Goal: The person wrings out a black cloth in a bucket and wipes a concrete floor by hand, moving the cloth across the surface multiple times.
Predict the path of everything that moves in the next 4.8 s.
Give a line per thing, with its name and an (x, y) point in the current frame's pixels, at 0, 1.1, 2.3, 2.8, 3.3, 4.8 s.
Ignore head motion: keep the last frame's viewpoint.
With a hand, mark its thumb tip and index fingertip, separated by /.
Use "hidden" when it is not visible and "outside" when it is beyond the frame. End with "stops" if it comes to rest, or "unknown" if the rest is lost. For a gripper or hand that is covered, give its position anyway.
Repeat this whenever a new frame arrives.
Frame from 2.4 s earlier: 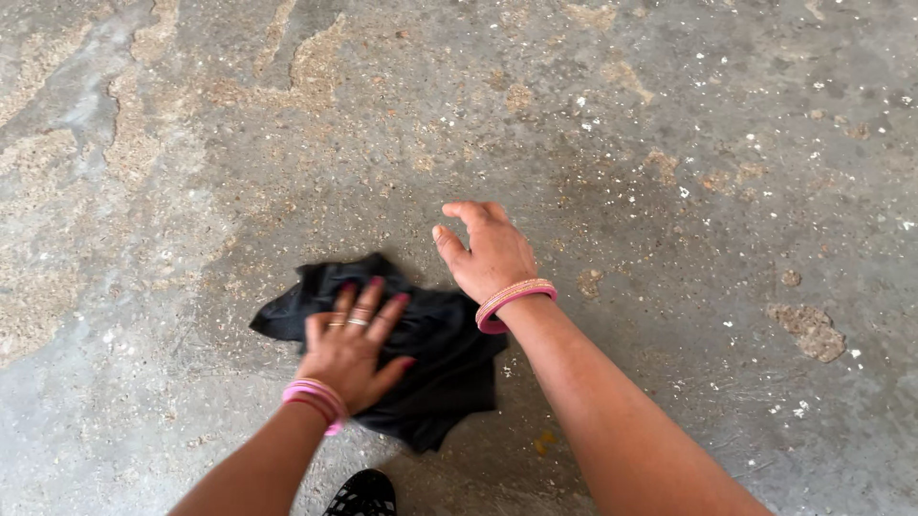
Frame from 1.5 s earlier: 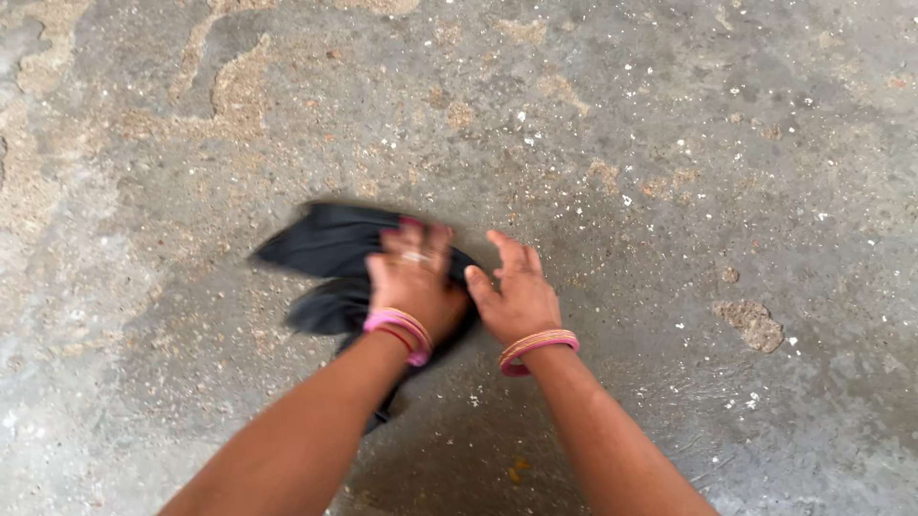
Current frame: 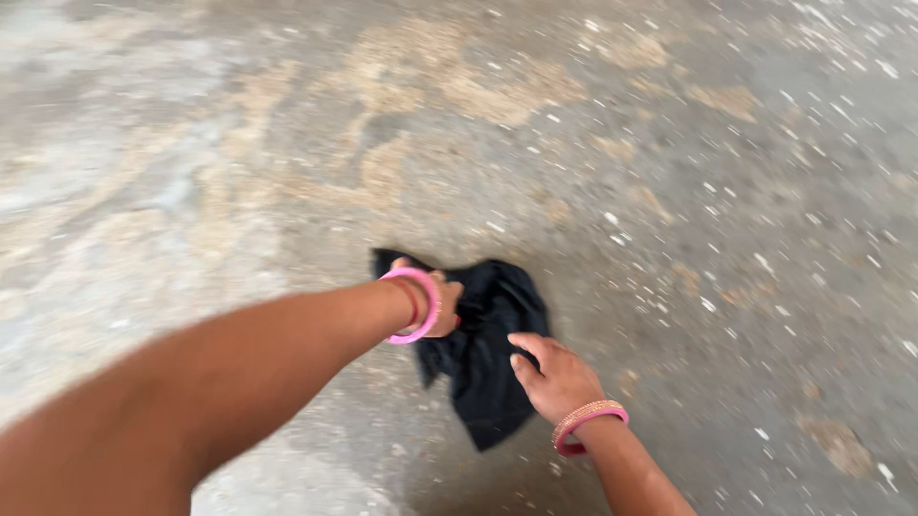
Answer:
black cloth: (485, 337) (437, 266) (244, 309) (265, 335) (258, 459) (249, 456)
left hand: (455, 323)/(451, 293) (234, 341)/(214, 304) (213, 337)/(165, 312) (215, 341)/(188, 314) (221, 461)/(232, 421) (287, 460)/(243, 412)
right hand: (518, 362)/(517, 341) (361, 270)/(391, 237) (233, 354)/(209, 345) (249, 396)/(225, 375) (277, 495)/(243, 474) (244, 399)/(239, 370)

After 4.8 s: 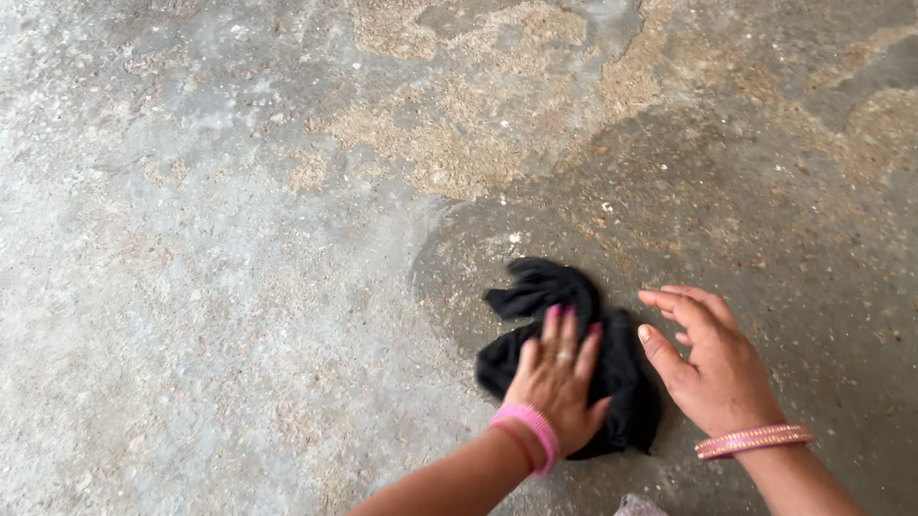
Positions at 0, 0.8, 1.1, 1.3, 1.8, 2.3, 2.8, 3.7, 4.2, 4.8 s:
black cloth: (571, 361) (510, 328) (495, 337) (532, 345) (870, 500) outside outside outside outside outside
left hand: (607, 397)/(588, 318) (512, 361)/(478, 298) (511, 382)/(481, 315) (561, 402)/(543, 328) outside outside outside outside outside outside
right hand: (645, 330)/(647, 294) (668, 309)/(675, 273) (638, 290)/(649, 251) (662, 303)/(679, 263) outside outside outside outside outside outside

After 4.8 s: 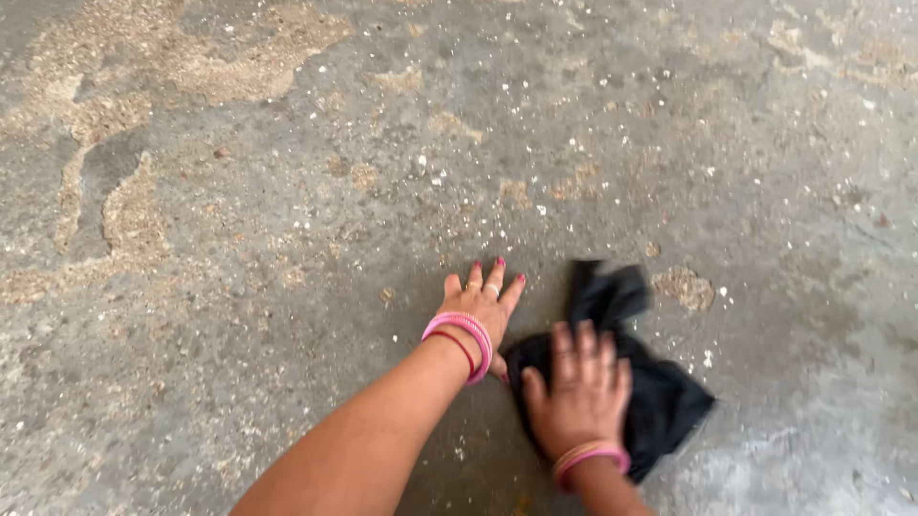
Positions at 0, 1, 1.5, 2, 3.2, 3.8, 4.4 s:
black cloth: (610, 380) (758, 434) (666, 461) (524, 485) (555, 424) (534, 400) (535, 270)
left hand: (497, 382)/(518, 276) (492, 387)/(506, 294) (496, 383)/(506, 295) (490, 374)/(497, 309) (501, 352)/(510, 289) (493, 333)/(505, 272) (511, 302)/(501, 248)
right hand: (530, 374)/(566, 325) (697, 426)/(742, 379) outside/(601, 435) outside/(436, 466) (497, 449)/(506, 378) (448, 444)/(460, 368) (489, 287)/(497, 236)

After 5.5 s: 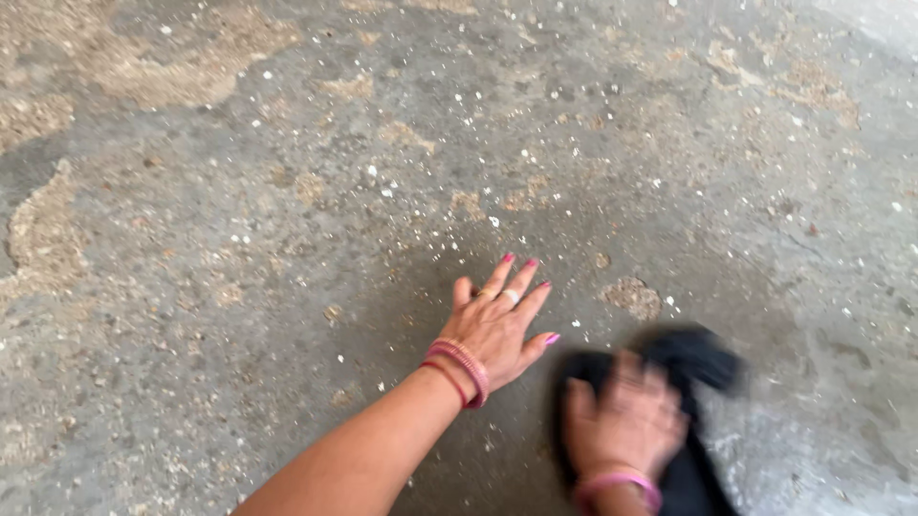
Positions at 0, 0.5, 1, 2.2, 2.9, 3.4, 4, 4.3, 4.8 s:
black cloth: (648, 416) (672, 273) (838, 378) (686, 382) outside hidden outside outside outside
left hand: (551, 337)/(543, 284) (593, 340)/(566, 286) (597, 343)/(572, 287) (587, 372)/(542, 328) outside outside outside outside outside
right hand: (582, 388)/(636, 357) (620, 264)/(658, 227) (813, 356)/(878, 351) (695, 350)/(688, 316) outside unknown

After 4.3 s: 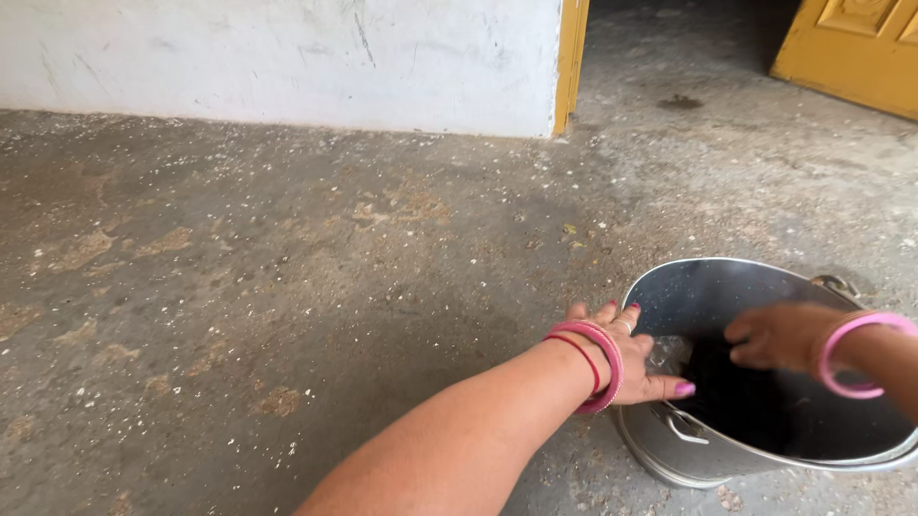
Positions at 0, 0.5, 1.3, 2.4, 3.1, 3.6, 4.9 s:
black cloth: (739, 394) (716, 380) (686, 362) (767, 252) (823, 257) (831, 251) (449, 339)
left hand: (684, 396)/(647, 342) (706, 408)/(676, 353) (678, 382)/(659, 330) (689, 255)/(684, 262) (780, 201)/(724, 201) (806, 223)/(771, 249) (399, 299)/(401, 277)
right hand: (734, 362)/(727, 336) (680, 441)/(681, 420) (680, 395)/(674, 377) (858, 142)/(819, 168) (861, 277)/(762, 267) (837, 224)/(805, 245) (468, 266)/(472, 263)

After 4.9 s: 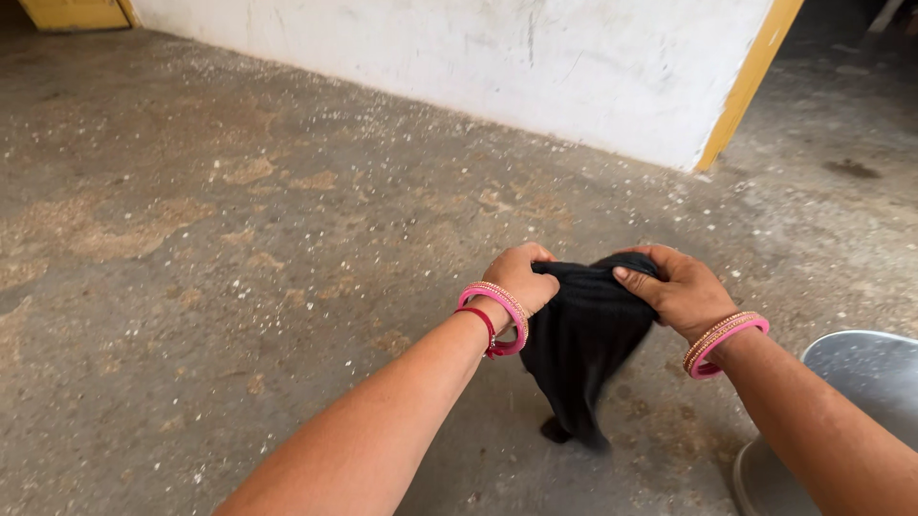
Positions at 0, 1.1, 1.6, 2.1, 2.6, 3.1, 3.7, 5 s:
black cloth: (585, 333) (555, 480) (515, 505) (531, 376) (625, 462) (601, 364) (667, 430) outside
left hand: (551, 284)/(552, 267) (516, 380)/(517, 380) (488, 383)/(495, 382) (506, 369)/(509, 367) (549, 403)/(543, 379) (548, 398)/(530, 362) (548, 408)/(536, 371) (520, 411)/(513, 402)
right hand: (623, 272)/(620, 271) (573, 432)/(555, 405) outside/(453, 479) (502, 385)/(511, 350) (578, 440)/(616, 416) (561, 358)/(583, 332) (630, 414)/(668, 395) outside/(455, 493)

